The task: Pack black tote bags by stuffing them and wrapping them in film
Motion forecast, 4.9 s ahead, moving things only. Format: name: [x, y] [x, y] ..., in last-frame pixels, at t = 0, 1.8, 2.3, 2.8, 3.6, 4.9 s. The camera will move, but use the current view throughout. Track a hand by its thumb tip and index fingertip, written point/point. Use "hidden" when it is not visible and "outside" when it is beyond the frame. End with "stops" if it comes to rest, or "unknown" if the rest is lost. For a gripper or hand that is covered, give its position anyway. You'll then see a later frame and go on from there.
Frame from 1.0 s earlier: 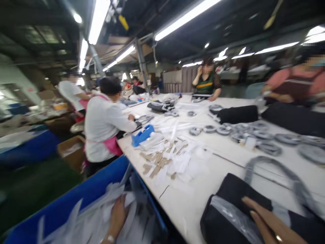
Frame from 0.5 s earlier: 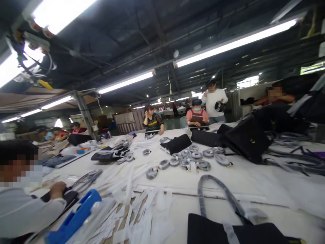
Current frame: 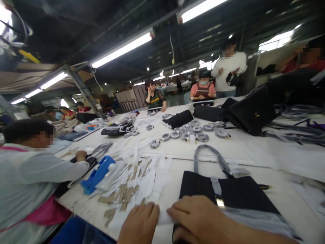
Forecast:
black tote bag: [229, 207] [243, 203] [242, 201] [243, 211] [245, 209] [246, 208]
white foam strip: [165, 217] hidden [181, 158] [181, 161] [182, 195] [176, 199]

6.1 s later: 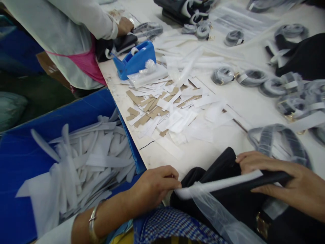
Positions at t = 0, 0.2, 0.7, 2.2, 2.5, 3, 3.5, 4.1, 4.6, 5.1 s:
black tote bag: [246, 207] [247, 208] [257, 214] [231, 194] [239, 189] [261, 189] [299, 208] outside outside outside
white foam strip: [218, 184] [220, 185] [202, 176] hidden hidden hidden hidden hidden hidden hidden
coiled strap wrapped in film: [319, 132] [319, 132] [319, 132] [319, 132] [319, 132] [319, 132] outside outside hidden hidden
left hand: [172, 185]/[182, 192] [183, 187]/[189, 189] [189, 178]/[195, 177] unknown
right hand: [246, 186]/[241, 173] [248, 187]/[244, 175] [229, 167]/[234, 141] [304, 156]/[313, 150] [315, 162]/[316, 150] outside outside unknown

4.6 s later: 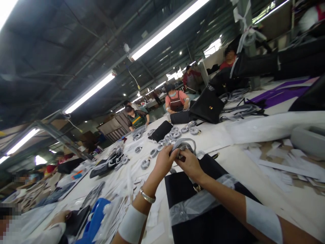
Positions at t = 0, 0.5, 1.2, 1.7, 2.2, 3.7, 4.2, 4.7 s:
black tote bag: [206, 207] [210, 205] [221, 178] [210, 198] [205, 200] [211, 198] stops
coiled strap wrapped in film: [180, 149] [183, 149] [186, 152] [187, 155] [187, 155] [186, 161] [184, 160] [183, 160]
left hand: [177, 150]/[178, 149] [180, 155]/[179, 153] [177, 160]/[181, 148] [178, 162]/[180, 151] [185, 161]/[182, 155] [184, 166]/[181, 161] [181, 165]/[179, 160] [180, 165]/[178, 160]
right hand: [175, 158]/[174, 155] [186, 147]/[181, 152] [184, 154]/[177, 157] [184, 154]/[178, 160] [185, 157]/[181, 164] unknown

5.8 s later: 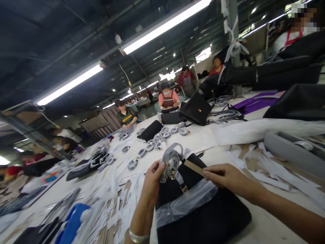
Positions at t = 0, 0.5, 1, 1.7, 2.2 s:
black tote bag: [201, 207] [196, 204] [195, 205] [191, 198] [197, 208]
brown and white cardboard strip: [194, 168] [176, 167] [170, 164] [167, 170] [170, 170]
left hand: [166, 163]/[168, 161] [166, 166]/[167, 160] [169, 168]/[170, 161] [171, 174]/[162, 159] [171, 171]/[169, 166]
right hand: [204, 172]/[204, 178] [176, 167]/[179, 174] [172, 166]/[170, 169] [172, 169]/[168, 173] [174, 167]/[169, 172]

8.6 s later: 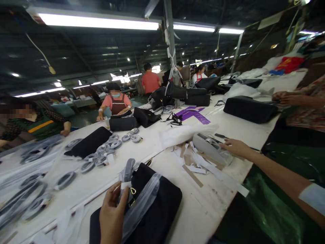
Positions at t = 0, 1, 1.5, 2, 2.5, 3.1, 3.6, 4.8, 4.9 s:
black tote bag: [142, 210] [141, 224] [140, 233] [137, 227] [139, 226] [140, 228] [140, 220] [155, 229] [155, 229]
coiled strap wrapped in film: [127, 174] [129, 175] [130, 176] [131, 177] [132, 177] [125, 172] [115, 175] stops
brown and white cardboard strip: [126, 184] [127, 186] [128, 186] [127, 190] [128, 188] [119, 175] hidden hidden hidden
right hand: [219, 144]/[224, 149] [237, 160]/[236, 164] [138, 188]/[139, 193] [130, 188]/[137, 196] [132, 186]/[129, 187] [128, 180]/[126, 177] [153, 205]/[146, 190] [136, 173]/[137, 170] [134, 179]/[133, 173]

